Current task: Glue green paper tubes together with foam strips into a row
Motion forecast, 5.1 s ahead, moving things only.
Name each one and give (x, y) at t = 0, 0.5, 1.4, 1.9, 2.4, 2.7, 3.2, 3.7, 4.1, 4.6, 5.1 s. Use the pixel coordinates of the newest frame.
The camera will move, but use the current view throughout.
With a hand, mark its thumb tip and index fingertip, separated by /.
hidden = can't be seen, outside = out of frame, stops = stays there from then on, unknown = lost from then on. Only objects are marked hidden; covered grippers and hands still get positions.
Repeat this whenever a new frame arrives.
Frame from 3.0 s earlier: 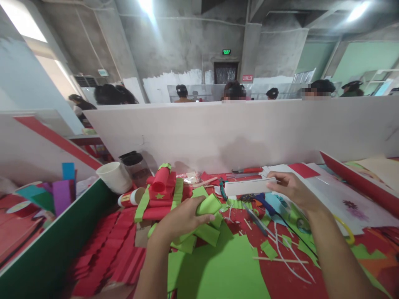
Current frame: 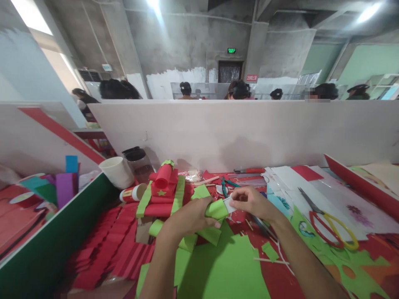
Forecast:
white foam strip: (229, 204) (227, 205) (227, 208) hidden hidden hidden hidden (219, 196) (222, 192) (214, 182) (226, 186)
green paper tube: (211, 212) (212, 214) (212, 215) (213, 215) (215, 204) (216, 203) (218, 203) (236, 193) (232, 191) (218, 187) (226, 189)
left hand: (220, 226)/(215, 210) (222, 231)/(217, 210) (219, 232)/(211, 222) (220, 233)/(216, 215) (208, 218)/(213, 205) (208, 215)/(213, 206) (212, 215)/(216, 201) (226, 208)/(224, 177) (233, 202)/(230, 180) (232, 192)/(225, 183) (236, 196)/(231, 186)
right hand: (230, 204)/(232, 205) (225, 206)/(227, 208) (226, 209)/(227, 211) (227, 211)/(226, 213) (231, 199)/(231, 202) (231, 198)/(231, 201) (231, 198)/(232, 201) (251, 189)/(249, 189) (246, 192)/(246, 190) (241, 186)/(236, 184) (230, 202)/(225, 190)

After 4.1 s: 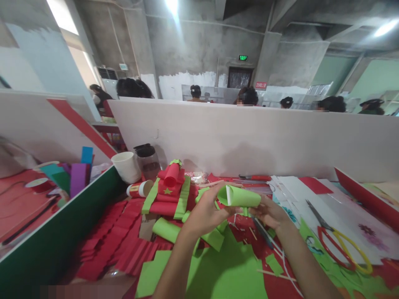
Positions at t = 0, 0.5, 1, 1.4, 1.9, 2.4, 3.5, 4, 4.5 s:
white foam strip: (229, 196) (223, 185) (234, 190) (233, 191) (234, 195) (236, 197) (249, 187) (241, 194) (252, 189)
green paper tube: (239, 197) (226, 191) (234, 194) (233, 194) (233, 197) (234, 198) (242, 196) stops
left hand: (242, 208)/(239, 185) (240, 197)/(233, 188) (244, 202)/(239, 191) (244, 201)/(240, 191) (245, 205)/(241, 194) (244, 207)/(243, 190) (241, 213)/(239, 197) (240, 214)/(242, 194) (241, 219)/(240, 203)
right hand: (253, 199)/(253, 197) (248, 192)/(243, 190) (237, 208)/(231, 194) (235, 207)/(229, 196) (235, 207)/(231, 191) (236, 207)/(235, 191) (247, 199)/(246, 179) (242, 209)/(240, 185) (242, 204)/(240, 186)

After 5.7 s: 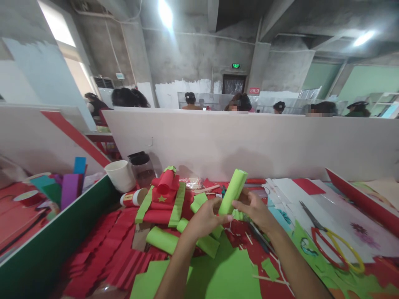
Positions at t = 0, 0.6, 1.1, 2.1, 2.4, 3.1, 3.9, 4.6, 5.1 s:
green paper tube: (233, 194) (233, 199) (236, 200) (247, 189) (251, 187) (243, 193) (243, 191) (243, 194) (244, 201)
green paper tube: (198, 238) (198, 238) (198, 238) (198, 238) (198, 238) (204, 244) (217, 222) (215, 222) (214, 224)
left hand: (235, 218)/(233, 205) (233, 219)/(233, 205) (238, 216)/(233, 195) (208, 233)/(214, 216) (197, 247)/(211, 235) (201, 251)/(212, 237) (223, 236)/(223, 213) (226, 231)/(227, 211) (230, 240)/(227, 216)
right hand: (232, 203)/(230, 192) (232, 209)/(230, 192) (236, 204)/(231, 193) (244, 193)/(242, 191) (250, 188)/(247, 186) (244, 192)/(241, 191) (246, 187)/(240, 189) (244, 192)/(241, 183) (251, 183)/(233, 193)

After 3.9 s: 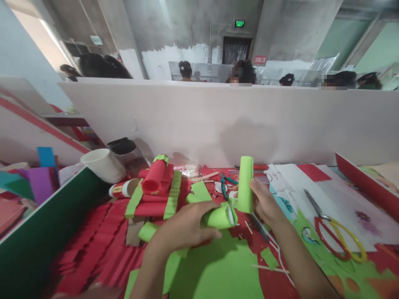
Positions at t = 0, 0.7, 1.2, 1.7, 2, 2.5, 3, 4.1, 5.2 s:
green paper tube: (246, 184) (246, 190) (247, 198) (248, 201) (249, 208) (246, 203) (233, 201) (232, 195) (233, 189)
green paper tube: (215, 218) (214, 222) (213, 223) (214, 219) (218, 222) (207, 241) (212, 245) stops
left hand: (222, 237)/(222, 209) (226, 234)/(226, 209) (230, 243)/(226, 213) (232, 242)/(222, 202) (236, 251)/(227, 213) (257, 240)/(244, 213) (240, 227)/(241, 203) (228, 223)/(228, 203) (224, 214)/(221, 192)
right hand: (250, 180)/(242, 182) (248, 189)/(244, 176) (257, 177)/(234, 188) (261, 179)/(239, 199) (263, 178)/(235, 186) (256, 181)/(247, 182) (244, 187)/(238, 178) (233, 200)/(231, 187) (233, 197)/(230, 188)

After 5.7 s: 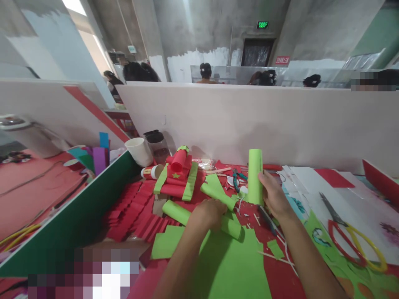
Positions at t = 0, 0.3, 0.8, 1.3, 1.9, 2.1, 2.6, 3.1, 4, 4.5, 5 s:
green paper tube: (255, 177) (254, 180) (250, 194) (228, 225) stops
green paper tube: (224, 224) (230, 219) (219, 190) (218, 188) (228, 185) (228, 186) (226, 184) (228, 189) (231, 195) (245, 208) (247, 219)
left hand: (215, 232)/(225, 220) (224, 227)/(234, 215) (226, 193)/(223, 172) (225, 190)/(225, 170) (236, 189)/(233, 173) (236, 189)/(233, 175) (228, 180)/(227, 170) (228, 176)/(227, 169) (213, 203)/(205, 188) (162, 293)/(159, 297) outside
right hand: (258, 174)/(251, 173) (253, 177)/(250, 171) (246, 195)/(242, 178) (227, 219)/(221, 200) (228, 206)/(224, 189) (227, 205)/(224, 187) (227, 204)/(225, 189) (230, 202)/(225, 186) (235, 205)/(231, 182) (250, 211)/(246, 192) (253, 221)/(248, 204)

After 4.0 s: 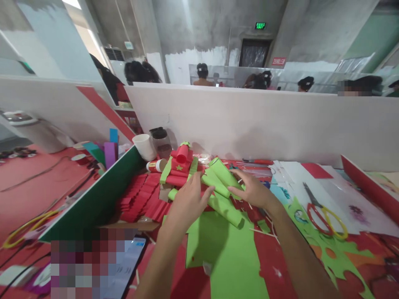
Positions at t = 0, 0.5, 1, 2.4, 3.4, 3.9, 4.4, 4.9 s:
green paper tube: (224, 208) (224, 208) (224, 208) (224, 208) (219, 216) (214, 215) stops
green paper tube: (226, 179) (238, 188) (239, 196) (226, 204) (225, 211) (226, 215) stops
green paper tube: (181, 200) (181, 200) (181, 200) (208, 216) (207, 221) (201, 216) (204, 224) (202, 222)
left hand: (212, 186)/(205, 176) (171, 257)/(168, 262) (167, 261)/(163, 270) (207, 205)/(204, 190) (202, 205)/(197, 193) (201, 208)/(196, 192) (202, 210)/(202, 200) (204, 209)/(195, 194)
right hand: (230, 189)/(227, 171) (242, 193)/(239, 179) (244, 201)/(240, 190) (230, 208)/(231, 199) (230, 212)/(228, 203) (233, 205)/(225, 196) (226, 203)/(220, 196) (227, 203)/(219, 197)

